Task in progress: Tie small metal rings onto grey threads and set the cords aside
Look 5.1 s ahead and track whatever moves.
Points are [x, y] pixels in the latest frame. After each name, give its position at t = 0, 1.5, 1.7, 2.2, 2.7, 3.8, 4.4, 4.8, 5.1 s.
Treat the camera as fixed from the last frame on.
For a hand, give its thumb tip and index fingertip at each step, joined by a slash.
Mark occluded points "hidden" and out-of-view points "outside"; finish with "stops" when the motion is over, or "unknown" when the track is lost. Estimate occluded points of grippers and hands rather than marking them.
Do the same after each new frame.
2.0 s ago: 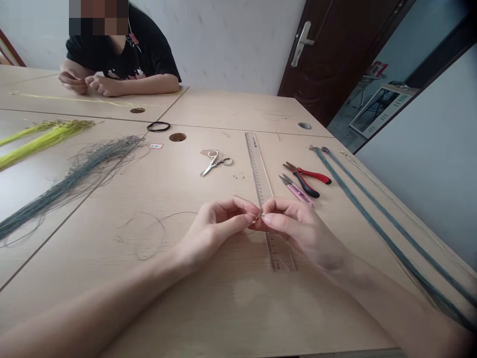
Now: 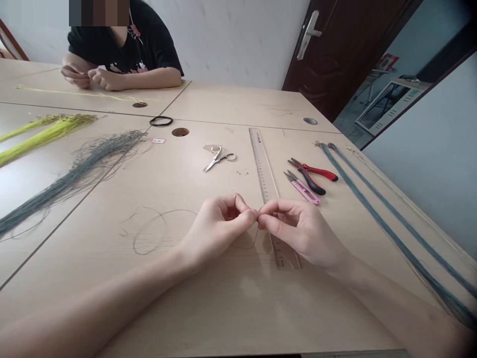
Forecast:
small metal ring: [256, 216] hidden hidden hidden [269, 220] [268, 218] hidden hidden hidden
left hand: [257, 211]/[244, 224] [266, 214]/[259, 222] [267, 220]/[259, 228] [265, 224]/[260, 233] [268, 216]/[266, 230] [265, 218]/[264, 230] [262, 225]/[263, 237] [266, 222]/[265, 238] [266, 218]/[263, 232]
right hand: [258, 216]/[257, 226] [262, 219]/[264, 230] [263, 226]/[264, 236] [264, 235]/[271, 240] [276, 222]/[281, 235] [277, 216]/[277, 223] [273, 219]/[276, 231] [273, 221]/[275, 234] [279, 215]/[279, 225]

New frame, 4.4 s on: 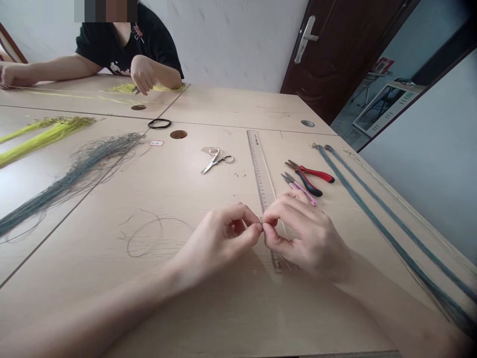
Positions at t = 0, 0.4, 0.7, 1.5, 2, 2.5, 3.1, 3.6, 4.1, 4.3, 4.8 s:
red and black pliers: [306, 174] [306, 174] [306, 174] [304, 171] [305, 164] [280, 200] [281, 201] [280, 201] [273, 203] [273, 203] [281, 191]
single grey thread: [158, 221] [158, 220] [158, 219] [152, 224] [150, 223] [151, 222] [153, 221] [151, 221] [241, 228] [238, 210] [262, 232]
small metal ring: hidden hidden hidden [262, 222] [257, 208] [252, 200] [251, 201] [249, 195] [243, 187] [241, 188] [254, 173]
left hand: [259, 228]/[260, 239] [262, 225]/[261, 241] [262, 220]/[259, 235] [260, 216]/[256, 232] [254, 204]/[251, 218] [250, 198]/[248, 214] [253, 202]/[248, 220] [245, 201]/[244, 217] [235, 248]/[238, 268] [233, 218]/[236, 236] [255, 284]/[267, 298]
right hand: [270, 221]/[272, 233] [269, 224]/[271, 236] [275, 218]/[275, 227] [304, 182]/[315, 175] [311, 168]/[288, 181] [289, 209]/[279, 197] [284, 207]/[277, 197] [288, 216]/[276, 205] [278, 222]/[271, 216] [278, 223]/[270, 216] [284, 206]/[283, 205]

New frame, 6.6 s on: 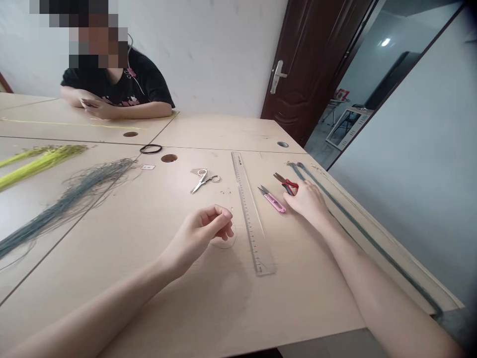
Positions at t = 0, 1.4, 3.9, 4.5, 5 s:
clear plastic ruler: [250, 206] [250, 206] [381, 338] [316, 285] [321, 277]
single grey thread: [226, 246] [218, 213] [220, 247] [215, 222] [216, 223]
small metal ring: [232, 209] [240, 224] hidden [256, 248] [262, 263]
left hand: [232, 211]/[229, 227] [239, 228]/[240, 239] [234, 217]/[233, 231] [257, 255]/[258, 267] [260, 272]/[261, 282]
right hand: [287, 192]/[292, 186] [246, 225]/[245, 232] [303, 336]/[282, 334] [300, 282]/[311, 281] [307, 267]/[313, 267]

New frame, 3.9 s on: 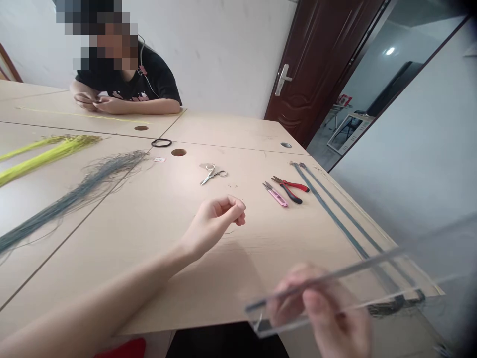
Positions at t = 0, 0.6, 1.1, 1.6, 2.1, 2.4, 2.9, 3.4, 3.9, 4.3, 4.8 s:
clear plastic ruler: [365, 281] [322, 256] [325, 253] [325, 253] [325, 252] [326, 253] [327, 253] [326, 252] [327, 253] [328, 253] [295, 225]
single grey thread: [231, 229] [229, 206] [229, 207] [229, 207] [230, 207] [230, 207] [230, 207] [230, 206] [230, 207] [230, 206] [232, 230]
small metal ring: hidden [264, 229] [270, 241] [270, 243] [271, 243] [271, 244] [270, 245] [270, 245] [270, 245] [270, 246] [241, 201]
left hand: [244, 204]/[243, 217] [265, 235]/[266, 244] [268, 248]/[268, 256] [268, 251]/[268, 257] [269, 250]/[268, 258] [269, 250]/[269, 257] [268, 254]/[269, 259] [267, 252]/[268, 259] [267, 253]/[270, 259] [268, 255]/[268, 261] [242, 205]/[241, 215]
right hand: [304, 294]/[287, 292] [303, 253]/[312, 252] [308, 244]/[314, 244] [307, 244]/[314, 245] [309, 244]/[316, 246] [308, 245]/[315, 246] [308, 243]/[312, 245] [307, 244]/[314, 245] [308, 244]/[315, 245] [309, 245]/[315, 247] [266, 247]/[267, 272]

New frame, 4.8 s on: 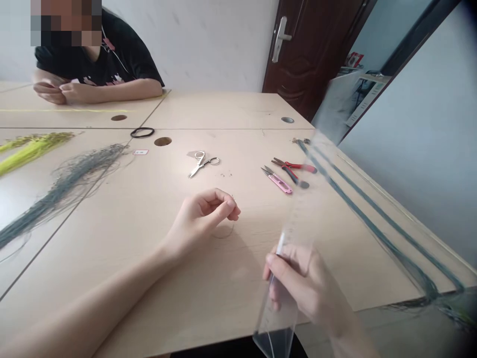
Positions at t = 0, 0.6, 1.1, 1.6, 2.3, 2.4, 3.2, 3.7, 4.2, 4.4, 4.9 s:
clear plastic ruler: [302, 219] [255, 233] [250, 228] stops
single grey thread: [224, 233] [216, 213] [205, 203] [204, 204] [197, 208] [193, 206] [198, 197] stops
small metal ring: [232, 196] hidden hidden hidden [253, 229] [247, 220] [242, 214] [243, 216] [242, 219] stops
left hand: [234, 201]/[234, 213] [240, 209]/[239, 221] [243, 233]/[248, 237] [245, 238]/[251, 244] [256, 232]/[253, 245] [249, 225]/[246, 238] [238, 217]/[238, 227] [238, 217]/[239, 227] [238, 219]/[239, 230] [239, 224]/[242, 234] [238, 225]/[240, 234]
right hand: [267, 250]/[269, 279] [253, 252]/[273, 281] [267, 230]/[269, 235] [262, 223]/[262, 231] [258, 230]/[254, 238] [252, 218]/[248, 229] [247, 212]/[246, 223] [246, 219]/[245, 221] [251, 209]/[251, 236] [245, 209]/[250, 237] [253, 214]/[252, 213]

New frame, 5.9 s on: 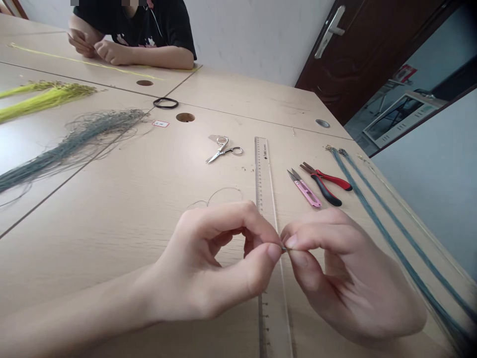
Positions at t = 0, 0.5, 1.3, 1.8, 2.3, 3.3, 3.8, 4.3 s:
right hand: [291, 248]/[293, 254] [291, 246]/[288, 253] [294, 249]/[291, 256] [292, 246]/[289, 249] [294, 249]/[292, 253] [293, 251]/[286, 255] [293, 238]/[298, 276] [293, 236]/[299, 274]

